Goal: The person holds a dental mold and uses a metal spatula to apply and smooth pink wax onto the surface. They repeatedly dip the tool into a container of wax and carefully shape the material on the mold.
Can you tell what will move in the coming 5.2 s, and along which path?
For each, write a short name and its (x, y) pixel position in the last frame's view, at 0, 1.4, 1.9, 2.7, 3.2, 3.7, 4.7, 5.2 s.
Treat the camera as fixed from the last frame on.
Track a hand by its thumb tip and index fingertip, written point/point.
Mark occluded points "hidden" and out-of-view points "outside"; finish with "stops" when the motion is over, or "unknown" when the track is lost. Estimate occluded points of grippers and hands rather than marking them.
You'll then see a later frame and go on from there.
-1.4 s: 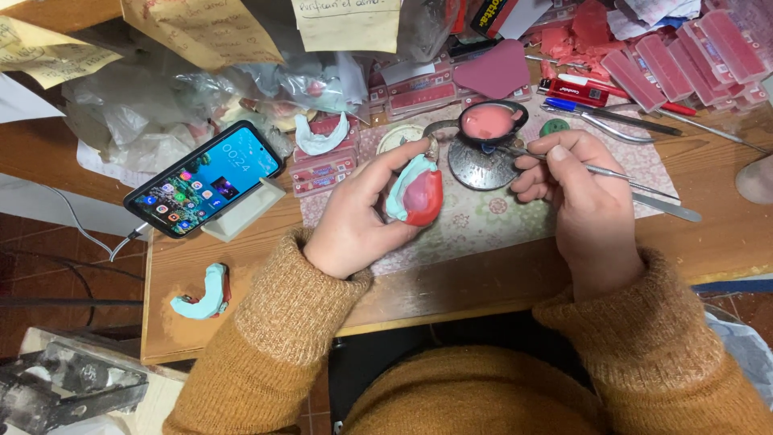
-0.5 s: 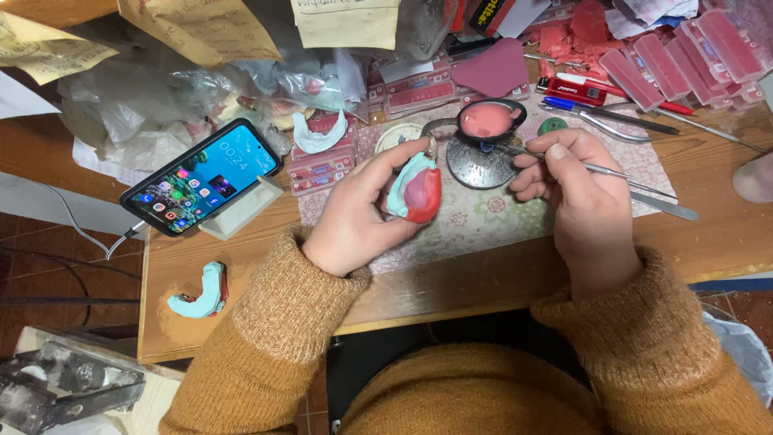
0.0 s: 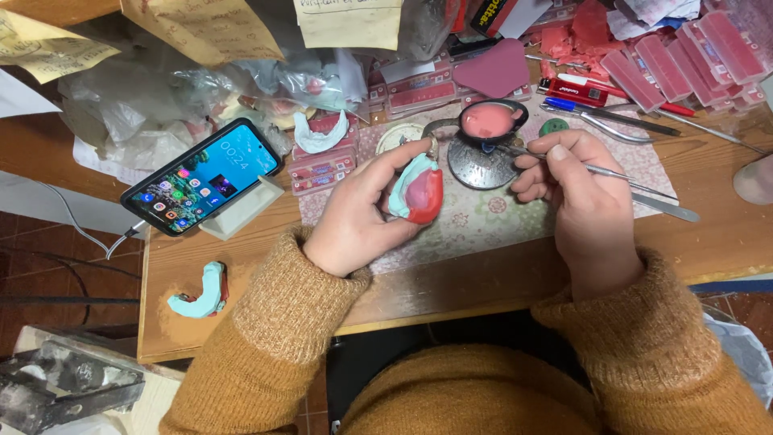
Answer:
metal wax spatula: (570, 163) (571, 163) (568, 207) (510, 224) (504, 228) stops
right hand: (558, 147)/(537, 146) (557, 149)/(537, 147) (552, 191)/(531, 196) (504, 225)/(483, 218) (499, 231)/(482, 223) (499, 231)/(483, 221) (494, 236)/(479, 223) (498, 238)/(482, 223)

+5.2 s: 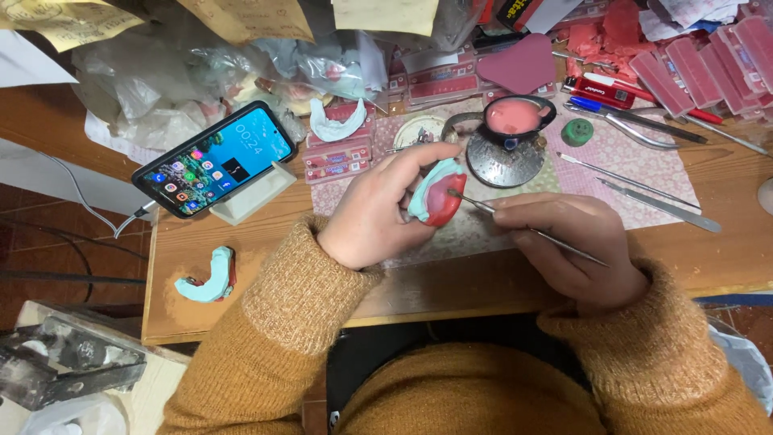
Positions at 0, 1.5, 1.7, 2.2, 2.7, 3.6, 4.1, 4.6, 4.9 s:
light blue dental mold with red wax rim: (438, 192) (432, 189) (432, 191) (432, 193) (422, 183) (436, 181) stops
metal wax spatula: (527, 227) (520, 233) (518, 236) (516, 235) (609, 170) (584, 161) stops
left hand: (432, 224)/(451, 148) (436, 215)/(442, 145) (438, 217)/(442, 147) (437, 214)/(441, 151) (440, 217)/(432, 138) (430, 218)/(441, 141) (434, 217)/(441, 144) stops
right hand: (520, 236)/(505, 220) (512, 247)/(501, 228) (511, 247)/(500, 227) (506, 247)/(494, 228) (601, 161)/(580, 163) (595, 151)/(567, 143) stops

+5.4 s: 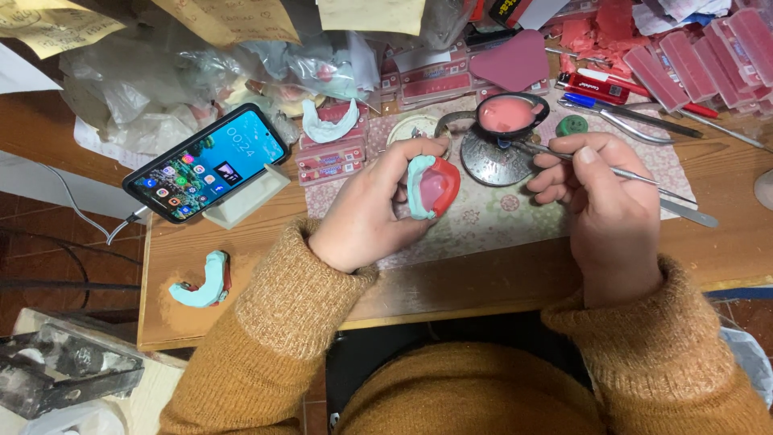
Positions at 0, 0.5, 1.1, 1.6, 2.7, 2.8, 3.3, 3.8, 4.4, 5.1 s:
metal wax spatula: (580, 161) (580, 161) (580, 161) (592, 188) (530, 217) (531, 216) (534, 207) (529, 216) (523, 225) (523, 224)
left hand: (427, 222)/(437, 144) (426, 222)/(438, 145) (428, 222)/(438, 147) (424, 222)/(436, 148) (424, 221)/(438, 159) (425, 220)/(439, 158) (426, 226)/(444, 157) (426, 221)/(438, 157) (431, 211)/(434, 157) (432, 205)/(433, 154)
right hand: (585, 149)/(559, 143) (588, 148)/(561, 143) (586, 148)/(559, 142) (574, 178)/(555, 182) (528, 219)/(508, 212) (528, 218)/(508, 212) (530, 213)/(513, 206) (526, 217)/(508, 208) (520, 227)/(505, 216) (518, 233)/(502, 218)

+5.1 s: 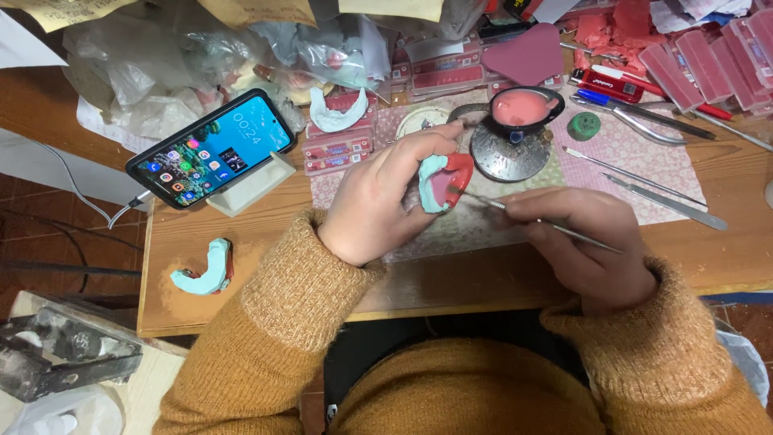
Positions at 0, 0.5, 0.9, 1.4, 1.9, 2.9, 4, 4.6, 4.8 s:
metal wax spatula: (535, 219) (538, 216) (540, 207) (548, 207) (540, 216) (542, 210) (620, 153) (532, 221) (536, 214)
left hand: (443, 197)/(448, 144) (443, 198)/(446, 141) (434, 210)/(449, 139) (437, 219)/(457, 146) (436, 216)/(451, 141) (441, 219)/(452, 141) (436, 219)/(454, 136) (433, 209)/(452, 141) (433, 211)/(451, 140)
right hand: (529, 228)/(514, 212) (530, 225)/(514, 210) (535, 212)/(519, 201) (541, 209)/(532, 199) (531, 224)/(524, 210) (534, 216)/(527, 202) (608, 153)/(597, 151) (529, 230)/(511, 209) (530, 221)/(513, 202)

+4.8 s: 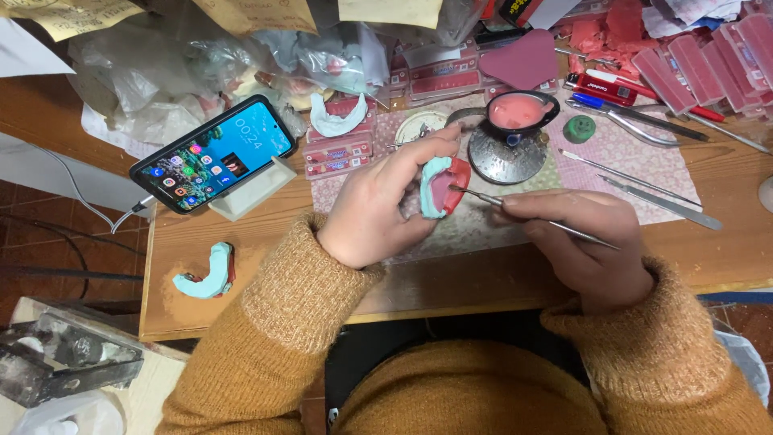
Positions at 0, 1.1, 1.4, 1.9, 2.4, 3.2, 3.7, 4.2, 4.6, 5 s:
light blue dental mold with red wax rim: (444, 186) (446, 184) (445, 181) (433, 176) (443, 204) (460, 200) (451, 195) stops
metal wax spatula: (533, 216) (600, 153) (604, 153) (610, 166) (547, 192) (531, 207) (582, 180) (586, 169) stops
left hand: (432, 214)/(448, 144) (441, 224)/(450, 141) (436, 224)/(451, 138) (433, 215)/(447, 121) (454, 246)/(457, 162) (448, 240)/(470, 150) (444, 233)/(464, 152) stops
right hand: (527, 223)/(510, 205) (591, 155)/(577, 145) (593, 154)/(579, 147) (611, 169)/(596, 157) (517, 238)/(530, 203) (495, 245)/(516, 214) (561, 180)/(544, 171) (588, 157)/(562, 146) stops

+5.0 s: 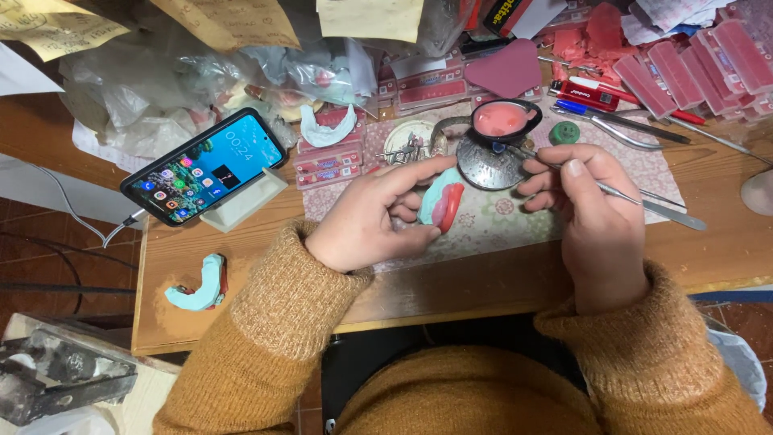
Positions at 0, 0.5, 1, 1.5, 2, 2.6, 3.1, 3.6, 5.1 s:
metal wax spatula: (570, 175) (571, 174) (595, 163) (587, 160) (586, 161) (603, 177) (537, 218) (596, 152) (540, 215)
right hand: (573, 163)/(550, 154) (574, 163)/(549, 154) (600, 154)/(578, 150) (595, 151)/(574, 143) (590, 154)/(571, 144) (597, 166)/(574, 160) (539, 221)/(520, 214) (601, 153)/(580, 150) (544, 219)/(523, 212)

